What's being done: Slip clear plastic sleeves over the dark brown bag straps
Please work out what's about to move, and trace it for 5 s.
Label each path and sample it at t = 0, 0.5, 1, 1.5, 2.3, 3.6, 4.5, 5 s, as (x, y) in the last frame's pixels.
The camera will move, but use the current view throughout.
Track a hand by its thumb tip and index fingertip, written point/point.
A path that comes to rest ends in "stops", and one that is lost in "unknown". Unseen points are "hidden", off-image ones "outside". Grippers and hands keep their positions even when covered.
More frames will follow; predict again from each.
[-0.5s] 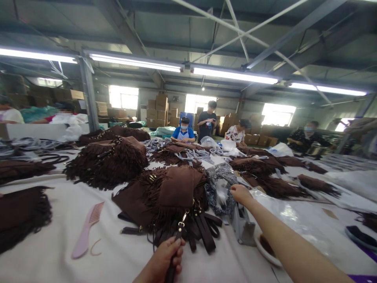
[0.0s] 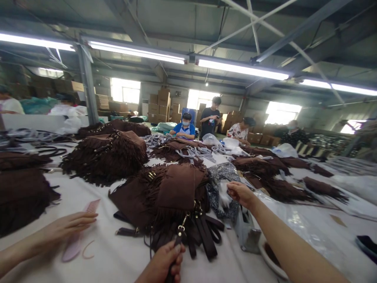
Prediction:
dark brown wrist strap with gold clasp: (176, 252) (176, 274) (167, 269) (173, 276) (185, 262) (198, 281) (193, 268) (179, 263)
long clear plastic sleeve: (224, 193) (203, 278) outside outside outside outside (194, 272) (178, 263)
left hand: (183, 245)/(183, 251) (185, 263)/(188, 254) (185, 269)/(181, 266) outside (189, 275)/(191, 273) (191, 221)/(193, 224) (185, 219)/(184, 224) (188, 219)/(186, 227)
right hand: (227, 185)/(228, 187) (204, 265)/(204, 277) (198, 256)/(196, 252) (198, 281)/outside outside (195, 242)/(193, 242) (187, 212)/(188, 220) (187, 238)/(186, 248)

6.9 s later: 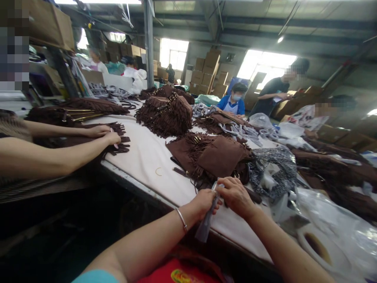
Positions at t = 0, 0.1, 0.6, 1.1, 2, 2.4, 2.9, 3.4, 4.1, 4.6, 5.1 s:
brown fringed bag: (221, 157) (222, 157) (220, 159) (219, 161) (219, 163) (219, 163) (219, 163) (219, 163) (219, 163) (219, 163) (219, 167)
dark brown wrist strap with gold clasp: (207, 215) (204, 212) (201, 216) (198, 221) (207, 212) (205, 212) (203, 214) hidden hidden hidden (193, 224)
long clear plastic sleeve: (207, 215) (204, 212) (201, 217) (197, 223) (207, 212) (205, 212) (203, 214) (214, 196) (207, 197) (209, 196) (193, 224)
left hand: (218, 192)/(220, 196) (215, 192)/(218, 198) (216, 200)/(216, 205) (213, 198)/(215, 204) (213, 199)/(214, 209) (213, 200)/(214, 210) (212, 200)/(213, 210) (210, 202)/(208, 208) (204, 205)/(203, 206) (204, 204)/(203, 207) (206, 206)/(208, 213)
right hand: (220, 193)/(216, 191) (217, 193)/(215, 194) (215, 194)/(210, 197) (215, 196)/(211, 202) unknown

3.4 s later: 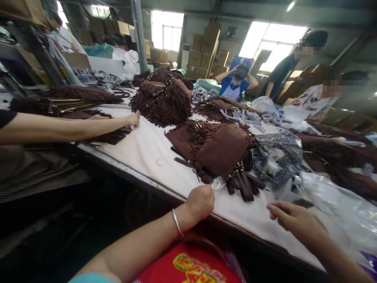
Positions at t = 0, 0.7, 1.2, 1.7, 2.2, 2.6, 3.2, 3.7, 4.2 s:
brown fringed bag: (222, 151) (222, 151) (222, 151) (222, 155) (223, 156) (219, 156) (216, 158) stops
dark brown wrist strap with gold clasp: hidden hidden hidden (197, 214) (195, 224) (195, 229) (204, 233) (205, 234) (206, 235)
long clear plastic sleeve: (217, 185) (210, 186) (212, 186) (197, 214) (195, 224) (195, 229) (204, 233) (205, 234) (206, 235)
left hand: (213, 192)/(212, 197) (207, 194)/(206, 195) (207, 193)/(206, 197) (210, 195)/(212, 202) (209, 199)/(212, 204) (208, 200)/(210, 210) (208, 199)/(207, 204) (207, 202)/(206, 205) (208, 204)/(210, 207)

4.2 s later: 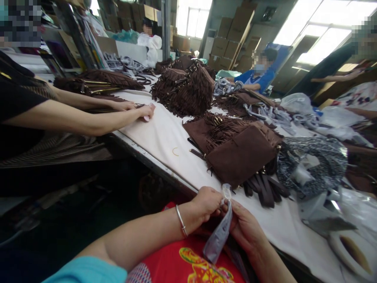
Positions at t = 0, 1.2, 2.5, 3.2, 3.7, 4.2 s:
brown fringed bag: (240, 154) (240, 154) (250, 156) (249, 155) (246, 148) (245, 154)
dark brown wrist strap with gold clasp: (220, 230) (218, 229) (223, 227) (200, 200) (193, 178) (188, 160)
long clear plastic sleeve: (220, 230) (218, 229) (225, 228) (201, 201) (211, 159) (188, 160)
left hand: (224, 200)/(227, 203) (222, 200)/(223, 205) (229, 194)/(227, 200) (225, 179)/(222, 187) (213, 159)/(203, 161) (228, 185)/(227, 195)
right hand: (228, 201)/(226, 202) (228, 192)/(224, 198) (233, 205)/(228, 210) (249, 195)/(246, 185) (226, 174)/(222, 171) (226, 192)/(226, 198)

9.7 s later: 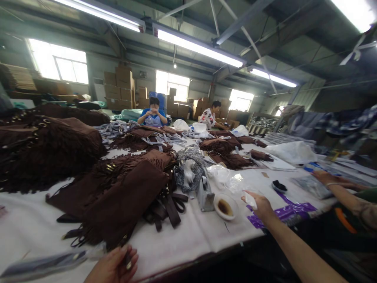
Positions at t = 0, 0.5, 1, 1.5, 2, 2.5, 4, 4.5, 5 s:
short clear plastic sleeve: (250, 200) (131, 261) (122, 272) (123, 276) (124, 271) (135, 276) outside outside outside
left hand: (133, 248)/(129, 248) (111, 250)/(116, 269) (116, 267)/(114, 268) (119, 272)/(116, 273) (120, 276)/(114, 276) (109, 264)/(115, 267) (119, 258)/(114, 272) (118, 261)/(116, 273) (115, 266)/(115, 279)
right hand: (243, 197)/(241, 198) (135, 245)/(133, 249) (129, 245)/(127, 262) (123, 262)/(137, 259) (124, 260)/(128, 258) (132, 263)/(143, 262) outside (124, 278)/outside unknown

